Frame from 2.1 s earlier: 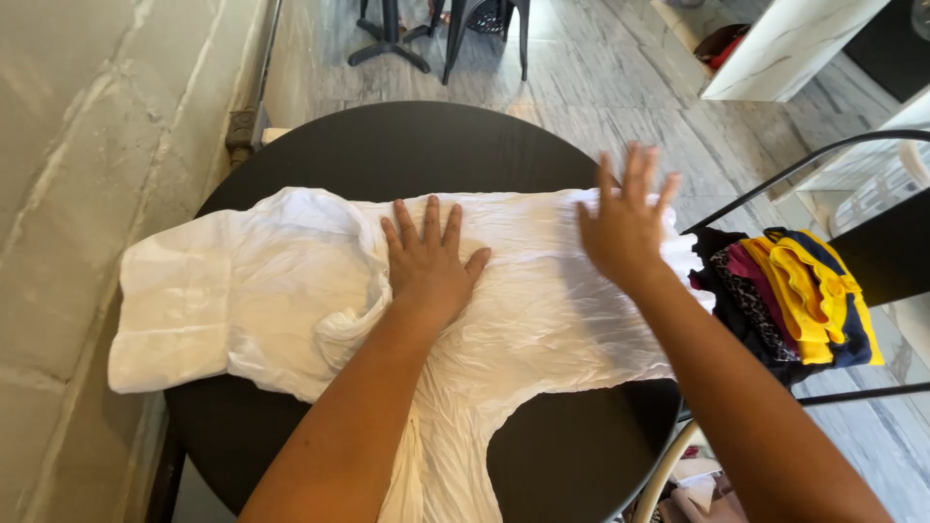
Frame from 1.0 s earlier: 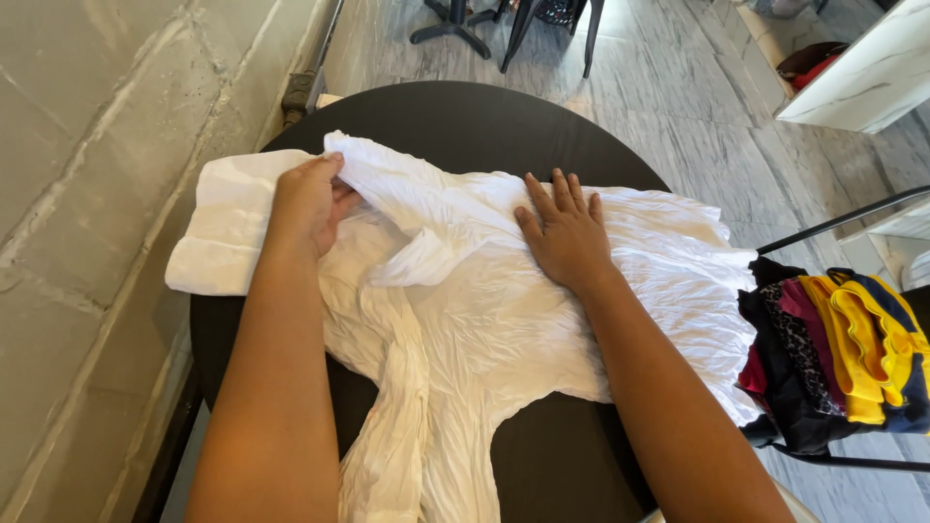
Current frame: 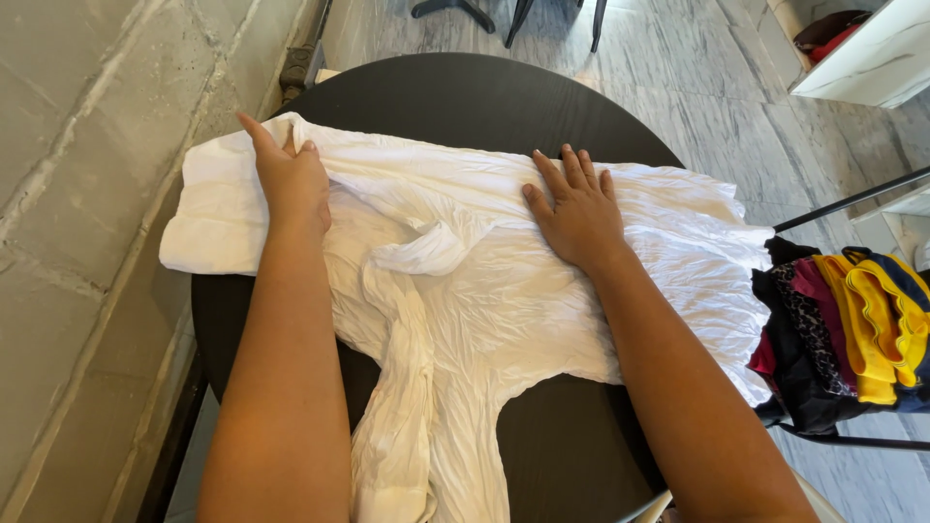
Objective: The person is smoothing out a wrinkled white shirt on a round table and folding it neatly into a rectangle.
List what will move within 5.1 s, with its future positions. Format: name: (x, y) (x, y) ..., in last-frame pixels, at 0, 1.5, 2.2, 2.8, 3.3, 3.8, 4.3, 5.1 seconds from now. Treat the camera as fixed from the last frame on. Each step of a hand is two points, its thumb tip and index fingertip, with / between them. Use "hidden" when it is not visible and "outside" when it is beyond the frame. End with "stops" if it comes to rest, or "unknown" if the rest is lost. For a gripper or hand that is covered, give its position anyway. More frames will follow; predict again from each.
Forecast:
white long-sleeved shirt: (468, 264) (465, 227) (461, 266) (486, 261) (477, 261) (484, 267) (481, 258) (473, 248)
left hand: (308, 153)/(234, 121) (450, 161)/(461, 157) (453, 142)/(457, 150) (475, 199)/(473, 180) (465, 190)/(470, 184) (497, 214)/(505, 186) (449, 179)/(461, 163) (450, 150)/(433, 145)
right hand: (527, 185)/(536, 157) (426, 314)/(392, 308) (606, 141)/(598, 139) (703, 114)/(741, 87) (642, 164)/(637, 132) (631, 151)/(627, 147) (614, 148)/(634, 134) (729, 127)/(748, 111)

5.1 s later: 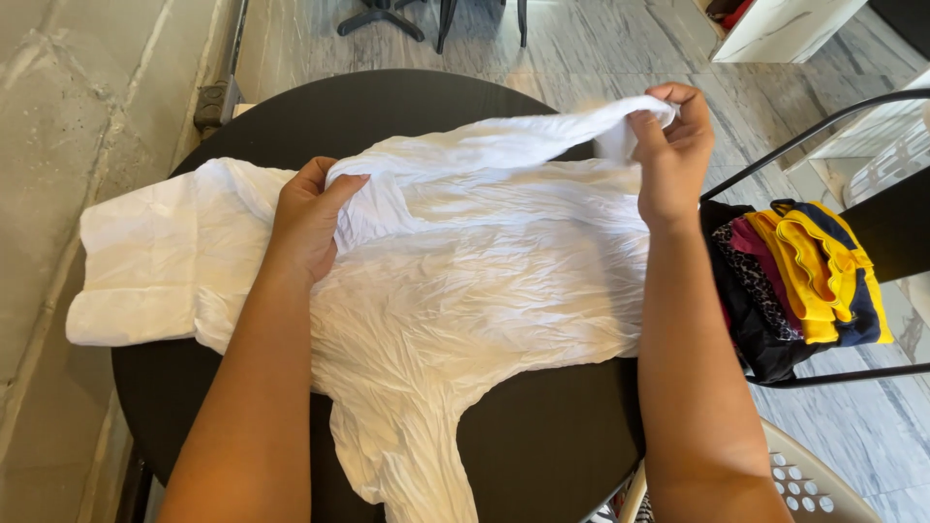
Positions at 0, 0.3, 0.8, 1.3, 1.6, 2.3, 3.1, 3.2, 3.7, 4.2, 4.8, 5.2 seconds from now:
white long-sleeved shirt: (414, 269) (417, 273) (419, 279) (429, 280) (425, 280) (417, 280) (427, 279) (426, 279) (423, 278) (425, 282) (430, 286) (437, 286)
left hand: (373, 175)/(356, 172) (370, 167)/(362, 171) (379, 178)/(367, 180) (429, 219)/(418, 194) (395, 232)/(403, 194) (395, 233)/(429, 223) (415, 229)/(432, 181) (413, 224)/(433, 169) (424, 210)/(424, 203) (429, 219)/(427, 213) (453, 229)/(442, 237) (460, 240)/(442, 227)
right hand: (640, 113)/(654, 95) (635, 126)/(608, 112) (603, 127)/(620, 130) (654, 105)/(634, 126) (662, 129)/(660, 133) (637, 166)/(668, 169) (660, 127)/(683, 122) (657, 153)/(696, 135) (487, 200)/(484, 179) (551, 167)/(548, 168) (616, 163)/(626, 163) (470, 229)/(502, 222)

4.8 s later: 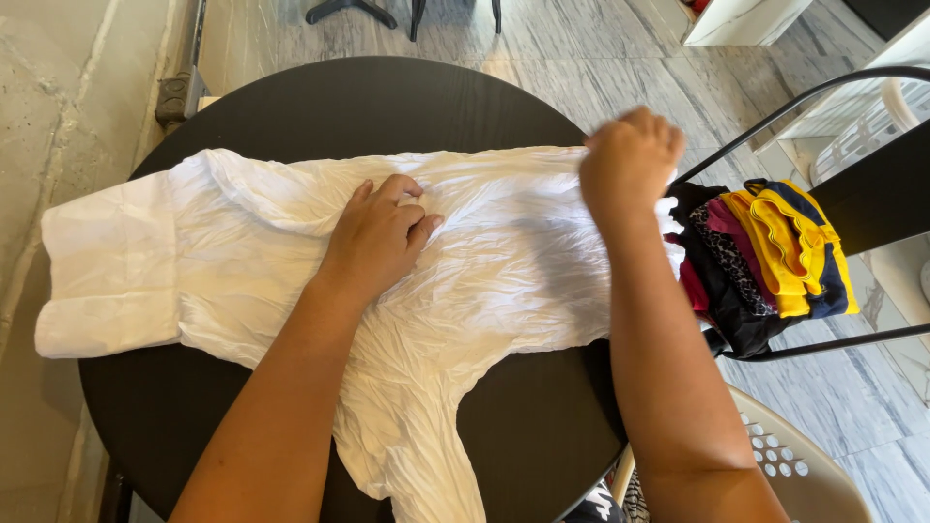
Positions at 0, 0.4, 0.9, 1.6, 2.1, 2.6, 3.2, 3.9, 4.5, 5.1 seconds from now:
left hand: (435, 220)/(423, 228) (443, 231)/(423, 218) (435, 229)/(438, 203) (440, 232)/(440, 199) (437, 230)/(442, 200) (439, 233)/(435, 197) (421, 221)/(421, 196) (427, 238)/(423, 195) (430, 233)/(424, 194) (439, 226)/(436, 169)
right hand: (595, 147)/(605, 147) (452, 219)/(484, 210) (571, 161)/(615, 162) (467, 192)/(511, 176) (569, 151)/(596, 158) (501, 179)/(500, 166) (506, 162)/(513, 124) (550, 143)/(589, 144) (429, 213)/(462, 176) (496, 231)/(471, 174)

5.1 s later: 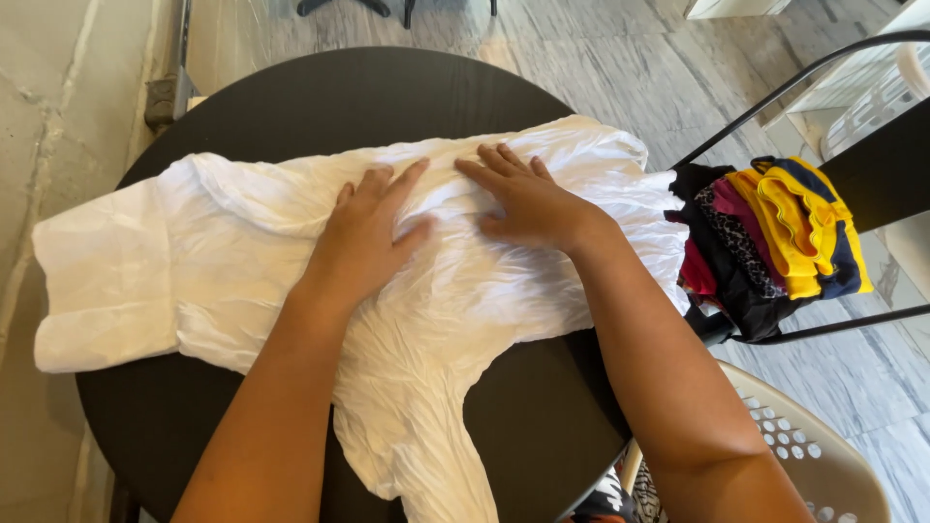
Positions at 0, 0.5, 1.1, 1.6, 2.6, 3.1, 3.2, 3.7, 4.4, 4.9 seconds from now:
white long-sleeved shirt: (410, 276) (410, 272) (413, 276) (417, 270) (418, 270) (416, 264) (416, 265) (405, 258) (391, 261) (400, 262)
left hand: (429, 222)/(424, 162) (395, 220)/(425, 179) (412, 223)/(434, 183) (417, 189)/(428, 190) (428, 220)/(432, 185) (424, 221)/(433, 187) (426, 222)/(432, 186) (375, 189)/(366, 186) (344, 171)/(324, 174) (381, 178)/(391, 169)
right hand: (489, 224)/(461, 166) (536, 195)/(487, 149) (643, 167)/(604, 97) (478, 174)/(468, 118) (455, 170)/(464, 147) (546, 135)/(549, 148) (563, 133)/(563, 135) (436, 206)/(422, 193) (434, 238)/(434, 233) (432, 206)/(416, 185)

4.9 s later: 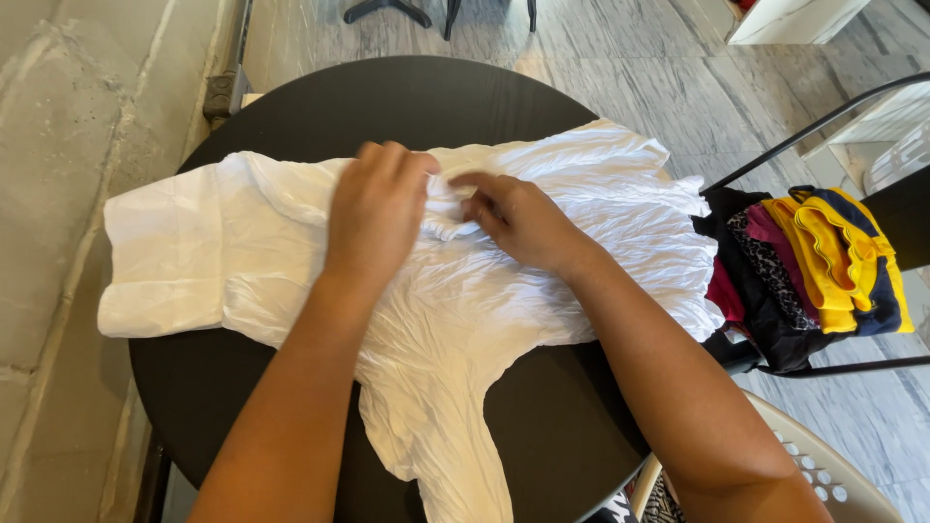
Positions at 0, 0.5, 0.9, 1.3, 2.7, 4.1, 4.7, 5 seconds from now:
white long-sleeved shirt: (430, 261) (422, 314) (453, 282) (458, 283) (436, 284) (356, 246) (359, 230) (355, 236)
left hand: (419, 180)/(430, 172) (463, 232)/(451, 185) (470, 233)/(450, 185) (472, 238)/(453, 185) (317, 398)/(369, 356) (478, 240)/(468, 200) (454, 234)/(459, 228) (450, 239)/(444, 197)
right hand: (465, 210)/(451, 189) (430, 216)/(446, 185) (554, 146)/(595, 130) (464, 202)/(463, 170) (605, 321)/(563, 307) (614, 223)/(593, 202) (600, 179)/(605, 144) (414, 230)/(403, 179)

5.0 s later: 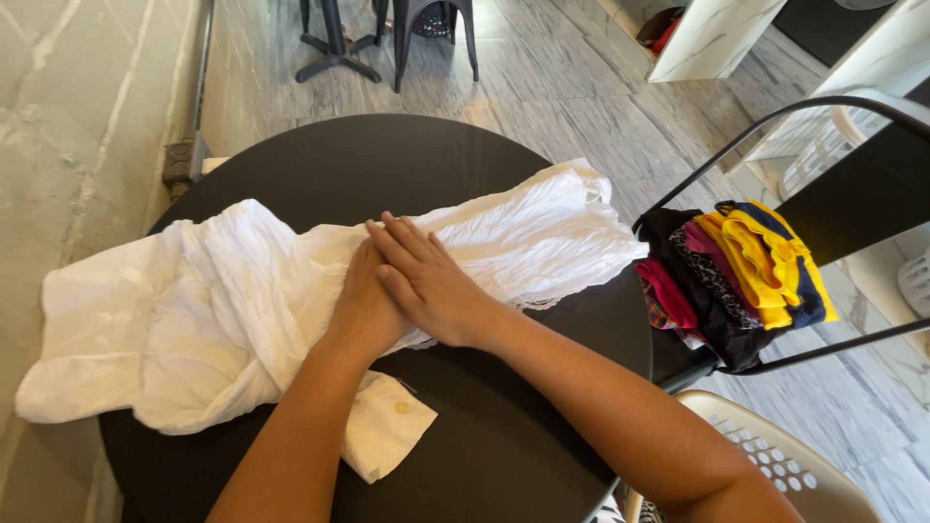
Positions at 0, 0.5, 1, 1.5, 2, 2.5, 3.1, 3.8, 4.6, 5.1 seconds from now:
white long-sleeved shirt: (327, 283) (328, 282) (330, 276) (374, 292) (396, 314) (401, 298) (343, 287) (356, 291) (359, 275) (366, 275)
left hand: (419, 277)/(409, 238) (421, 282)/(419, 245) (417, 273)/(431, 249) (364, 267)/(375, 244) (405, 258)/(398, 215) (411, 269)/(399, 233) (252, 204)/(268, 197) (301, 236)/(273, 262) (267, 224)/(250, 241) (243, 215)/(229, 236)
right hand: (384, 272)/(369, 226) (501, 206)/(516, 180) (527, 194)/(542, 177) (568, 194)/(570, 164) (405, 276)/(394, 234) (521, 196)/(542, 162) (358, 371)/(368, 348) (411, 272)/(385, 247) (336, 390)/(305, 361) (338, 389)/(307, 362)

